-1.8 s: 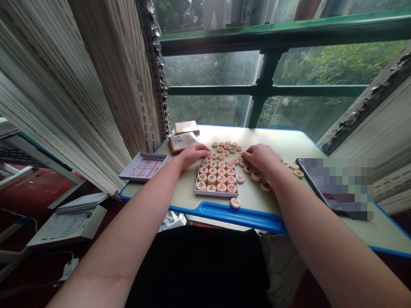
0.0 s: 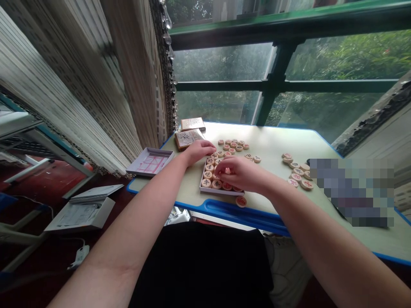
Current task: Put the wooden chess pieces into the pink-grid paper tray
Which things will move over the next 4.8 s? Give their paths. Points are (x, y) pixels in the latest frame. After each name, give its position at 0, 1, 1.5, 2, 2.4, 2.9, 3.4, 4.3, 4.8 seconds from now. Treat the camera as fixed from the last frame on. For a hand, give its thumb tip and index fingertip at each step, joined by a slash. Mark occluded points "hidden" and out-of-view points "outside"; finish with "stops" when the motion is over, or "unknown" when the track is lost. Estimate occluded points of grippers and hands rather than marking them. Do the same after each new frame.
box tray filled with wooden chess pieces: (221, 178) (221, 178) (221, 178) (221, 175) (221, 173) (223, 170) (227, 165) (230, 160) (231, 160)
printed chess box lid: (189, 138) (189, 138) (189, 138) (189, 138) (189, 138) (190, 138) (195, 142) (201, 146) (202, 147)
left hand: (216, 150)/(217, 150) (217, 151)/(217, 151) (217, 151)/(217, 152) (218, 150)/(218, 150) (217, 151)/(217, 150) (203, 137)/(202, 135) (212, 148)/(196, 138) (212, 159)/(197, 136) (212, 158)/(198, 137)
right hand: (220, 175)/(215, 176) (226, 169)/(216, 170) (235, 157)/(232, 154) (224, 198)/(217, 152) (224, 193)/(216, 156) (224, 190)/(219, 156) (229, 184)/(225, 152) (232, 180)/(228, 148) (233, 180)/(229, 147)

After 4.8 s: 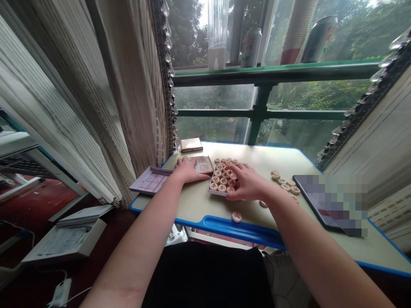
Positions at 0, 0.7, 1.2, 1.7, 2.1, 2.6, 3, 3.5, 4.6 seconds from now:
box tray filled with wooden chess pieces: (225, 179) (221, 183) (216, 183) (221, 185) (221, 185) (221, 185) hidden hidden hidden
printed chess box lid: (200, 166) (194, 146) (199, 149) (202, 144) (216, 162) (221, 176) (219, 180) (218, 180) (216, 174)
left hand: (209, 176)/(196, 157) (180, 137)/(200, 137) (188, 141)/(207, 144) (207, 157)/(197, 140) (216, 182)/(212, 150) (220, 195)/(220, 162) (218, 167)/(214, 160) (213, 162)/(213, 168) (213, 159)/(206, 158)
right hand: (228, 196)/(223, 167) (224, 202)/(219, 173) (218, 200)/(215, 172) (225, 170)/(226, 158) (238, 152)/(239, 146) (231, 167)/(230, 162) (232, 169)/(230, 162) (232, 170)/(229, 166) (226, 171)/(229, 164)

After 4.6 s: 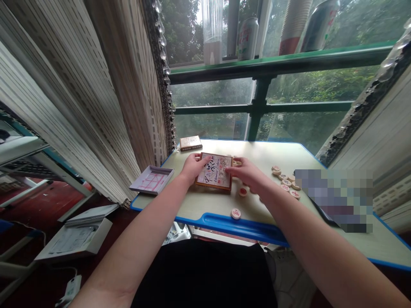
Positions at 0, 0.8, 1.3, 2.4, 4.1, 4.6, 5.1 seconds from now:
printed chess box lid: (215, 171) (220, 154) (216, 154) (218, 165) (244, 146) (274, 146) (285, 152)
left hand: (211, 156)/(205, 156) (212, 157)/(217, 159) (204, 150)/(215, 151) (205, 152)/(217, 153) (241, 144)/(241, 145) (269, 145)/(269, 145) (284, 150)/(284, 149)
right hand: (225, 168)/(228, 160) (226, 160)/(222, 159) (225, 169)/(222, 167) (229, 159)/(226, 160) (290, 143)/(295, 148) (320, 143)/(327, 147) (306, 153)/(302, 153)

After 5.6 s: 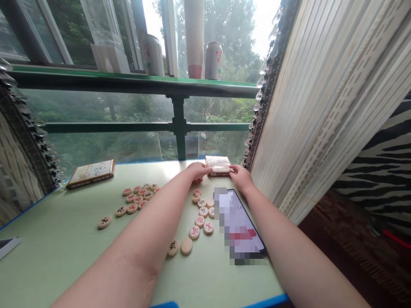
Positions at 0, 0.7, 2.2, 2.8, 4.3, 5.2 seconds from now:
pink-grid paper tray: (6, 247) (6, 247) (6, 247) (7, 243) (107, 214) (120, 244)
left hand: (215, 170)/(207, 170) (220, 167)/(210, 164) (161, 168)/(157, 172) (35, 232)/outside (93, 195)/(98, 196) (110, 216)/(111, 218)
right hand: (231, 173)/(228, 166) (233, 172)/(229, 167) (222, 162)/(218, 160) (81, 296)/(95, 262) (151, 211)/(158, 211) (174, 195)/(169, 193)

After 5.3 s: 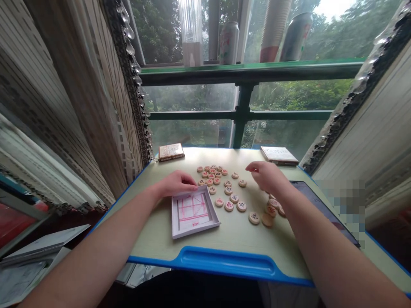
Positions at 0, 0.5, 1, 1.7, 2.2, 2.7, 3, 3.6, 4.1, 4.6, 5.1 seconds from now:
pink-grid paper tray: (193, 211) (189, 213) (189, 212) (189, 213) (187, 213) (186, 213) (186, 213) (184, 219) stops
round wooden chess piece: (267, 220) (267, 220) (267, 220) (267, 220) (256, 201) (251, 207) (251, 206) hidden hidden hidden hidden
left hand: (198, 189)/(196, 190) (203, 191)/(200, 194) (201, 191)/(197, 193) (199, 192)/(197, 193) (199, 192)/(196, 193) (198, 191)/(195, 194) (198, 192)/(195, 194) (201, 181)/(198, 184) (200, 177)/(201, 179) (193, 161)/(198, 163) (195, 172)/(194, 173)
right hand: (255, 172)/(245, 171) (263, 180)/(258, 176) (277, 202)/(261, 184) (269, 215)/(264, 200) (257, 209)/(256, 203) (264, 212)/(253, 209) (262, 205)/(254, 201) (218, 201)/(219, 193) (229, 189)/(216, 186) (213, 186)/(209, 183) (210, 189)/(207, 183)

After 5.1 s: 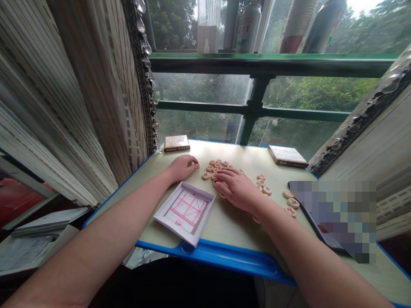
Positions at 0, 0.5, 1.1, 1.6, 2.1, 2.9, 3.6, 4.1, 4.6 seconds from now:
pink-grid paper tray: (185, 212) (185, 212) (193, 207) (194, 211) (194, 211) (197, 214) (195, 222) (195, 222) (209, 223)
wooden chess piece with red character: hidden hidden hidden hidden hidden (209, 183) (200, 200) (197, 201) (199, 209)
left hand: (201, 165)/(199, 166) (213, 167)/(216, 166) (209, 165)/(211, 169) (212, 178)/(218, 176) (201, 176)/(201, 175) (195, 189)/(192, 189) (199, 184)/(198, 188) (189, 189)/(188, 189) (193, 200)/(189, 199)
right hand: (215, 183)/(212, 177) (213, 182)/(211, 173) (224, 175)/(222, 173) (219, 175)/(216, 167) (221, 174)/(217, 176) (211, 187)/(209, 184) (205, 203)/(197, 208) (200, 205)/(192, 202) (198, 214)/(197, 214)

